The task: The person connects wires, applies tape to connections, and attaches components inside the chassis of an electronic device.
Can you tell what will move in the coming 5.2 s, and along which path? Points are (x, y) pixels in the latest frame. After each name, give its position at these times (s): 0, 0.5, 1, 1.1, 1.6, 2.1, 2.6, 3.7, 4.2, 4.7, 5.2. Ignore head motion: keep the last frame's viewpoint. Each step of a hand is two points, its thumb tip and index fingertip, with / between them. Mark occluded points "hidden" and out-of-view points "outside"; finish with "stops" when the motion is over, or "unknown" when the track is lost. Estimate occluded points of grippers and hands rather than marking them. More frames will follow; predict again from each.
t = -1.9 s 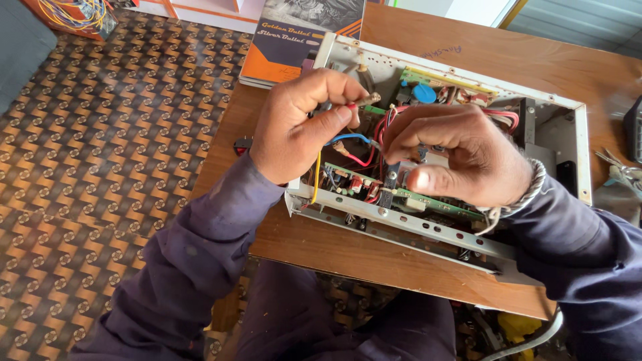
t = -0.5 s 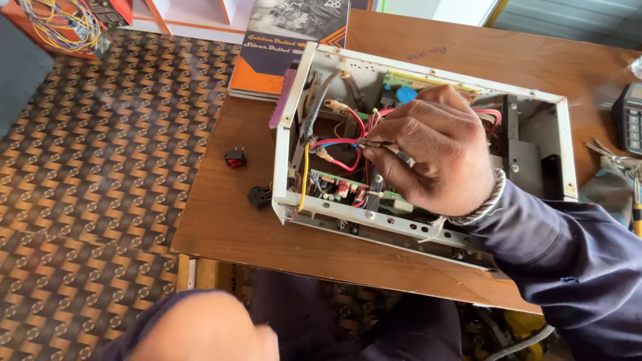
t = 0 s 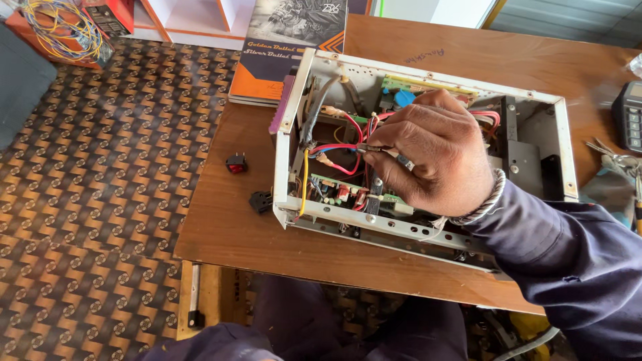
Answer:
blue wire with spade connector: (349, 148) (360, 144) (360, 146) (360, 147) (358, 146) (351, 139) (365, 153) (362, 163) (337, 156) (338, 158) (357, 168)
red mains wire with spade connector: (348, 145) (359, 134) hidden hidden hidden hidden hidden hidden hidden hidden hidden
left hand: (302, 278)/(289, 275) (358, 143)/(359, 120) (354, 148)/(353, 144) (354, 150)/(353, 145) (351, 142)/(348, 146) (320, 106)/(328, 104) (359, 154)/(362, 132) (355, 161)/(355, 151) (355, 165)/(342, 152) (348, 168)/(348, 156) (356, 167)/(350, 167)
right hand: (370, 155)/(378, 144) (366, 143)/(381, 130) (361, 154)/(375, 140) (364, 155)/(377, 143) (365, 149)/(367, 137) (369, 161)/(380, 149) (362, 167)/(373, 145) (366, 167)/(375, 157) (362, 167)/(373, 156) (364, 173)/(377, 161) (362, 177)/(376, 173)

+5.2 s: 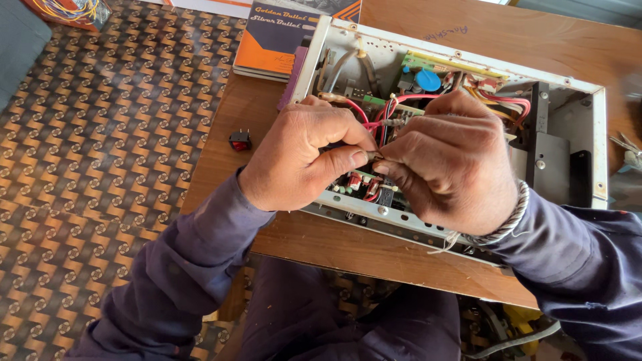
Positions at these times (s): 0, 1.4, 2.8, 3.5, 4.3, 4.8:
blue wire with spade connector: (369, 154) (370, 139) (366, 128) (365, 138) (371, 130) (373, 138)
left hand: (369, 154)/(363, 155) (361, 141)/(367, 128) (357, 130)/(355, 126) (349, 133)/(353, 132) (356, 128)/(356, 127) (354, 131)/(356, 130)
right hand: (375, 166)/(392, 163) (366, 159)/(386, 141) (386, 151)/(396, 132) (389, 157)/(396, 165) (380, 158)/(399, 120) (376, 150)/(399, 150)

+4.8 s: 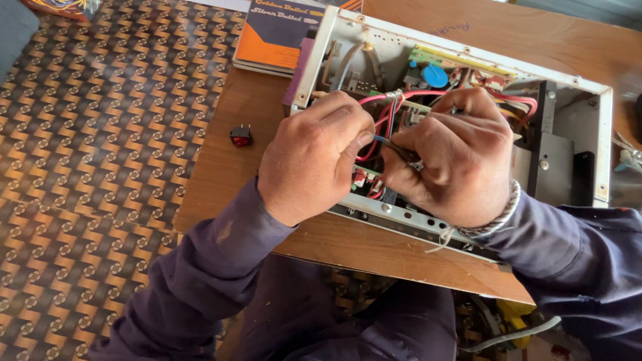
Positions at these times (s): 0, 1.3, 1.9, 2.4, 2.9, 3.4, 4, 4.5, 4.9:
blue wire with spade connector: (380, 139) (376, 142) (373, 138) (372, 135) (374, 140) (376, 149) (370, 130) (372, 131) (373, 137)
left hand: (363, 132)/(365, 131) (360, 135)/(362, 133) (359, 133)/(358, 132) (359, 130)/(357, 130) (360, 138)/(364, 126) (351, 144)/(365, 137) (360, 126)/(355, 123) (359, 129)/(357, 126) (363, 134)/(361, 133)
right hand: (385, 152)/(408, 153) (373, 158)/(405, 156) (378, 162)/(409, 151) (403, 141)/(408, 135) (395, 138)/(376, 150) (384, 160)/(396, 173) (453, 105)/(433, 136) (399, 150)/(405, 135) (399, 144)/(399, 130)

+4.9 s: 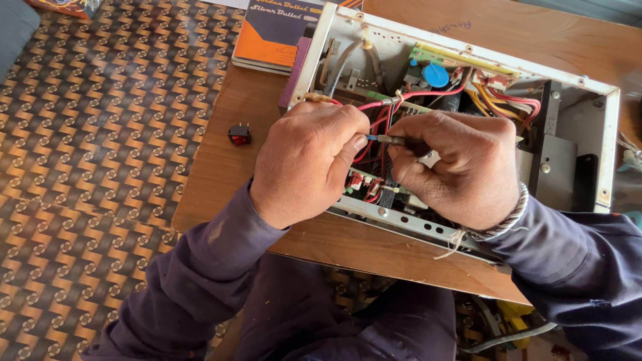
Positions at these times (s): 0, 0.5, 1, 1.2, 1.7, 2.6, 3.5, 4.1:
blue wire with spade connector: (372, 137) (372, 144) (372, 143) (373, 141) (370, 124) (370, 140) (365, 111) (361, 129)
red circuit board lead with spade connector: (328, 100) (328, 100) (328, 100) (328, 100) (364, 98) hidden hidden hidden
left hand: (362, 134)/(359, 133) (359, 145)/(365, 136) (365, 141)/(363, 135) (360, 134)/(367, 125) (336, 97)/(351, 96) (355, 84)/(398, 49) (351, 97)/(362, 93) (275, 196)/(262, 163)
right hand: (398, 144)/(398, 130) (392, 154)/(395, 139) (387, 156)/(387, 141) (386, 150)/(388, 143) (398, 130)/(408, 121) (411, 125)/(403, 102) (396, 138)/(409, 97) (383, 139)/(381, 94)

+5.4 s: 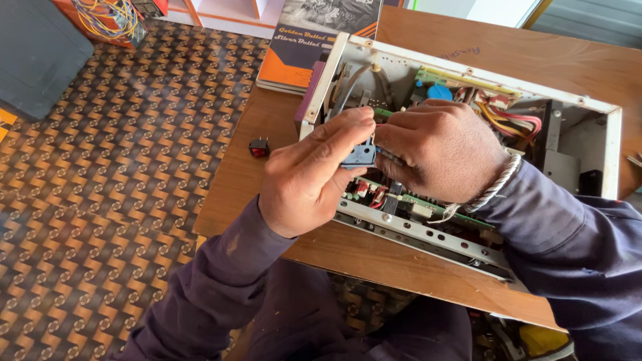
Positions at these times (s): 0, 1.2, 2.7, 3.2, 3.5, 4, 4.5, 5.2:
black three-pin power socket: (360, 153) (354, 153) (345, 149) (323, 130) (318, 124) (314, 125) (296, 121) (279, 140)
blue wire with spade connector: (379, 150) (377, 148) (374, 148) (369, 145) stops
left hand: (361, 158)/(370, 119) (369, 162)/(356, 121) (370, 165)/(343, 121) (335, 152)/(313, 93) (319, 147)/(312, 97) (314, 143)/(317, 102) (289, 132)/(304, 103) (260, 136)/(260, 129)
right hand: (383, 161)/(383, 140) (371, 164)/(376, 142) (377, 165)/(376, 142) (372, 166)/(375, 143) stops

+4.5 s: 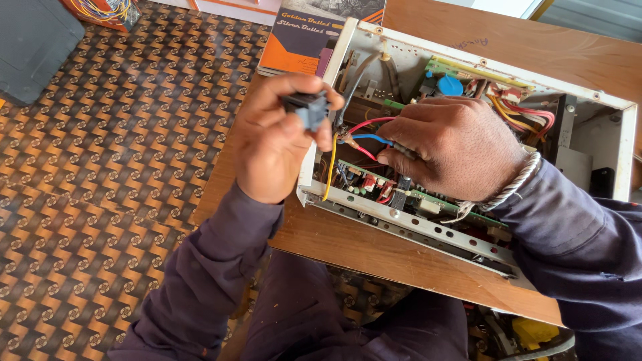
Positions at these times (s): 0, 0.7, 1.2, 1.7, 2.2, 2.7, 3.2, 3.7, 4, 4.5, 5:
black three-pin power socket: (306, 108) (286, 128) (275, 142) (286, 158) (281, 163) (286, 154) (288, 149) (289, 153) (289, 154) (286, 148) (287, 144)
left hand: (299, 120)/(315, 89) (266, 124)/(266, 116) (251, 140)/(275, 122) (264, 155)/(278, 140) (260, 154)/(272, 147) (266, 161)/(278, 136) (268, 158)/(278, 132) (274, 159)/(277, 135) (269, 160)/(275, 138) (265, 147)/(276, 132) (267, 141)/(279, 131)

